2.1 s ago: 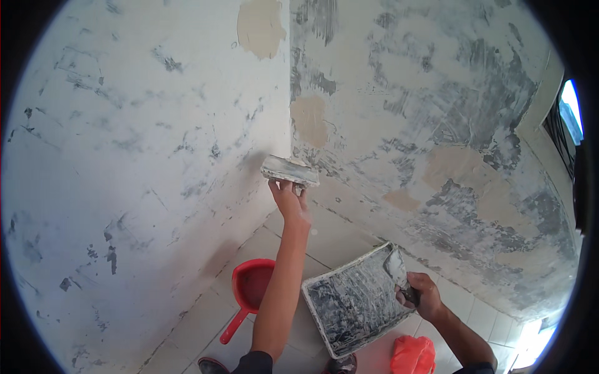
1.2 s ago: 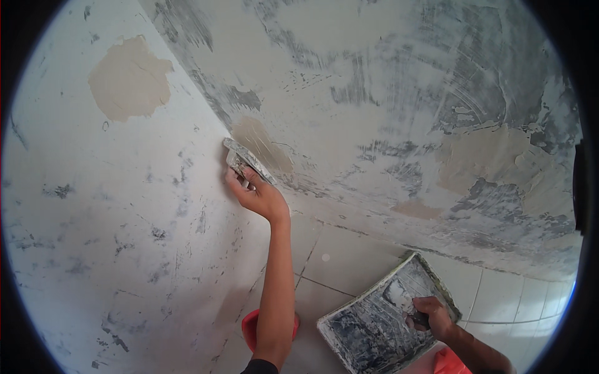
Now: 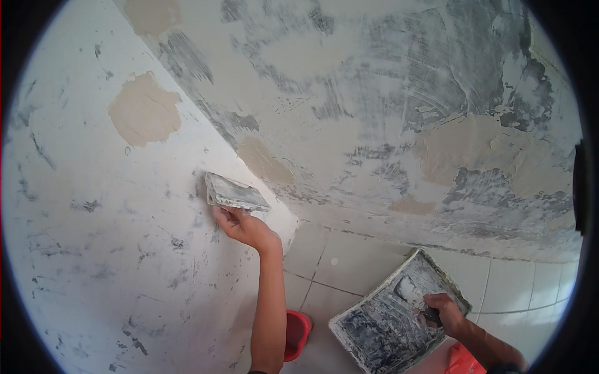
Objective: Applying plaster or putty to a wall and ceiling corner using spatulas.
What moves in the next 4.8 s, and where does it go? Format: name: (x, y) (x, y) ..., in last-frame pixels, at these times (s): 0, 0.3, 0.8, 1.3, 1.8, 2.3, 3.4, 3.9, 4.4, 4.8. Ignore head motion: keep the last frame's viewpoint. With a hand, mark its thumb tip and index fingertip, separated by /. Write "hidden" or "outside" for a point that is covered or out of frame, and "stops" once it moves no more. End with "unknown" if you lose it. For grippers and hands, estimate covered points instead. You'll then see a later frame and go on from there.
rectangular plastering trowel: (235, 193) (233, 162) (217, 166) (219, 163) (215, 152) (236, 172) (291, 182) (320, 175) (274, 163) (258, 174)
black-handled putty knife: (417, 299) (417, 300) (417, 299) (420, 301) (418, 302) (422, 303) (441, 305) stops
left hand: (235, 199)/(227, 190) (226, 168)/(220, 161) (210, 173)/(207, 164) (211, 169)/(207, 159) (213, 156)/(204, 147) (235, 177)/(227, 167) (282, 187)/(271, 178) (299, 185)/(290, 175) (272, 172)/(261, 167) (259, 181)/(250, 174)
right hand: (427, 296)/(416, 313) (428, 296)/(416, 313) (427, 295)/(414, 312) (429, 296)/(417, 313) (427, 298)/(416, 314) (431, 300)/(419, 317) (451, 301)/(442, 313) stops

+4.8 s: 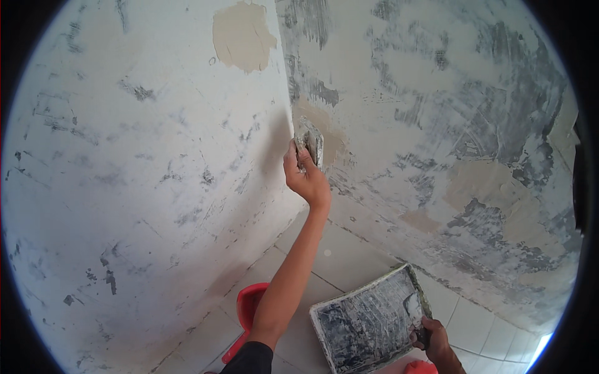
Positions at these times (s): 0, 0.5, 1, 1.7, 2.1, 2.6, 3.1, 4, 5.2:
rectangular plastering trowel: (309, 144) (318, 158) (365, 192) (340, 192) (316, 230) (320, 271) (343, 293) (319, 302) (349, 189)
black-handled putty knife: (417, 316) (419, 319) (420, 320) (418, 320) (406, 285) (391, 302) (389, 308) (404, 315) (417, 296)
left hand: (308, 150)/(300, 141) (315, 165)/(307, 156) (347, 191)/(342, 179) (328, 194)/(328, 183) (303, 232)/(309, 217) (303, 272)/(316, 256) (335, 297)/(339, 278) (299, 296)/(324, 281) (330, 190)/(325, 178)
right hand: (427, 317)/(415, 328) (428, 319)/(416, 330) (431, 320)/(418, 332) (427, 320)/(414, 332) (412, 301)/(405, 297) (398, 325)/(398, 310) (404, 334)/(395, 317) (421, 310)/(411, 318) (429, 298)/(420, 308)

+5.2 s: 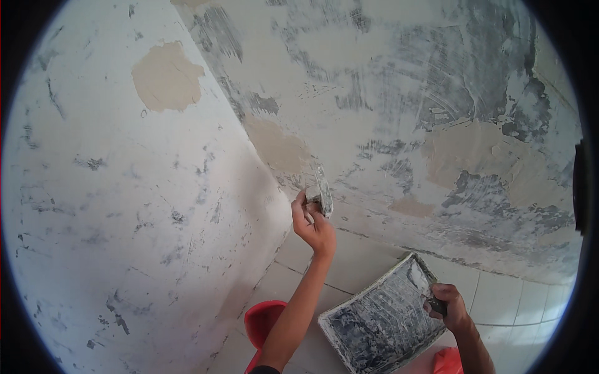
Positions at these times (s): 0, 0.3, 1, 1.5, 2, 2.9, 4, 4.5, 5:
rectangular plastering trowel: (319, 193) (266, 170) (265, 171) (264, 186) (294, 165) (336, 177) (238, 140) (243, 141) (304, 207)
black-handled putty knife: (424, 286) (427, 285) (432, 288) (431, 290) (433, 292) (434, 294) (435, 297) (433, 296) (430, 298)
left hand: (299, 200)/(292, 188) (259, 178)/(254, 170) (255, 175)/(259, 171) (250, 190)/(256, 184) (284, 173)/(279, 166) (318, 184)/(310, 174) (232, 144)/(227, 136) (238, 147)/(238, 139) (289, 207)/(291, 194)
right hand: (438, 286)/(430, 299) (441, 287)/(432, 300) (445, 292)/(437, 302) (444, 293)/(435, 304) (445, 293)/(436, 304) (447, 296)/(438, 307) (448, 299)/(439, 310) (445, 298)/(437, 309) (442, 300)/(432, 310)

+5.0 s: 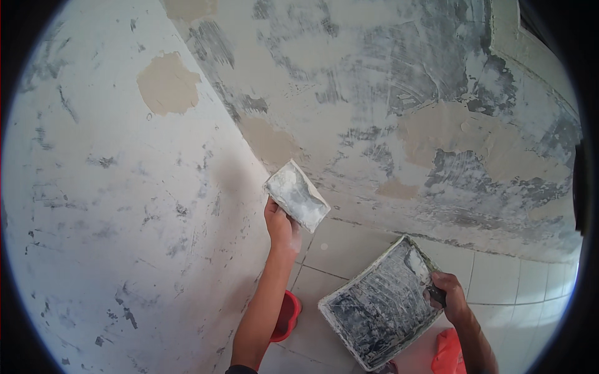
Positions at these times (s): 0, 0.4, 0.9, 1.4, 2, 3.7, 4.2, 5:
rectangular plastering trowel: (297, 195) (301, 255) (320, 283) (310, 298) (297, 271) (253, 160) (250, 171) (260, 170)
black-handled putty knife: (423, 276) (371, 282) (365, 289) (363, 283) (390, 280) (422, 268) (418, 268) (418, 270)
left hand: (283, 196)/(284, 184) (281, 253)/(295, 238) (299, 284)/(311, 265) (289, 296)/(311, 281) (280, 269)/(290, 254) (249, 166)/(244, 160) (245, 177)/(242, 172) (251, 174)/(247, 168)
right hand: (435, 276)/(426, 287) (384, 302)/(387, 294) (376, 308)/(375, 300) (380, 301)/(373, 286) (404, 293)/(400, 280) (424, 283)/(426, 270) stops

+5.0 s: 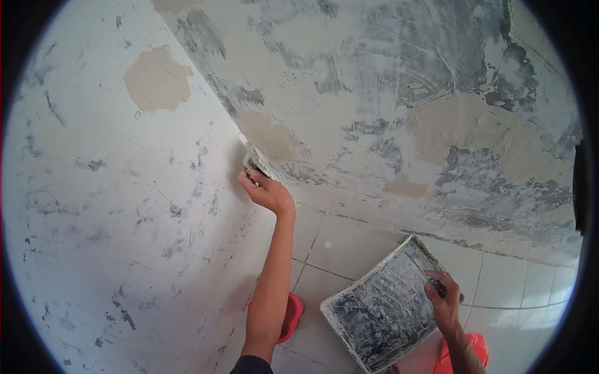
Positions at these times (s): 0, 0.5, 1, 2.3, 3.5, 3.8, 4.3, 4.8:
rectangular plastering trowel: (260, 165) (262, 171) (325, 183) (327, 335) (339, 353) (338, 355) stops
black-handled putty knife: (426, 274) (427, 272) (429, 273) (302, 196) (286, 168) (294, 167) (282, 165) (290, 163)
left hand: (251, 169)/(247, 163) (252, 177)/(249, 170) (305, 187)/(299, 173) (318, 334)/(312, 318) (329, 348)/(326, 334) (331, 348)/(330, 338) (333, 351)/(331, 340) (335, 354)/(334, 342)
right hand: (427, 288)/(430, 276) (429, 288)/(431, 276) (431, 289)/(433, 278) (317, 215)/(316, 203) (296, 175)/(300, 166) (299, 174)/(303, 166) (291, 172)/(295, 162) (297, 171)/(301, 163)

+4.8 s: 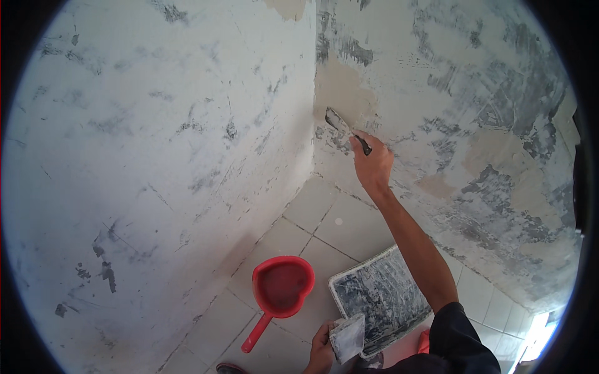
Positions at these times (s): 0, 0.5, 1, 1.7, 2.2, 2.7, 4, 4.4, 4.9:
rectangular plastering trowel: (347, 338) (340, 333) (358, 304) (359, 306) (343, 300) (356, 311) (350, 318) (351, 320) (353, 323)
black-handled putty knife: (345, 130) (378, 168) (407, 271) (407, 310) (407, 313) (405, 298) (369, 129) (377, 130) (380, 129)
left hand: (339, 334)/(340, 320) (332, 328)/(333, 315) (343, 297)/(353, 287) (340, 299)/(364, 286) (323, 298)/(340, 282) (338, 308)/(335, 289) (337, 311)/(341, 300) stops
right hand: (352, 140)/(355, 134) (387, 180)/(389, 174) (402, 282)/(390, 280) (425, 321)/(405, 321) (415, 326)/(418, 316) (411, 313)/(418, 299) (378, 144)/(382, 140) (385, 144)/(390, 139) (388, 144)/(393, 138)

